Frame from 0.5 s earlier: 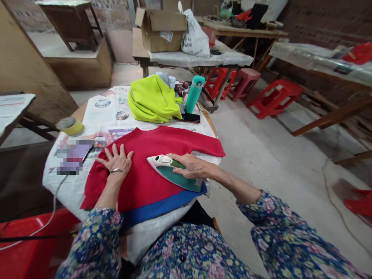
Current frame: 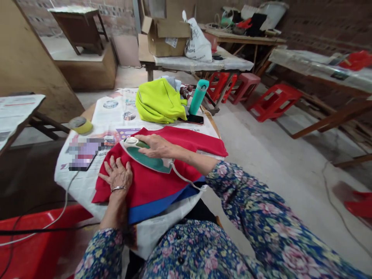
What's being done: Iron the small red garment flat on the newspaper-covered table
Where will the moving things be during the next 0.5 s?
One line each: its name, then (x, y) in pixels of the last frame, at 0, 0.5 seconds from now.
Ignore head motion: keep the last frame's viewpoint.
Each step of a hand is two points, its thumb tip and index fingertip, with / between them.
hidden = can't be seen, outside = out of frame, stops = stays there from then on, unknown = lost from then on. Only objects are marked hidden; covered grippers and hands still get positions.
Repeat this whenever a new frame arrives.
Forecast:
green and white iron: (146, 154) (168, 141)
right hand: (138, 152)/(130, 144) (161, 131)/(157, 129)

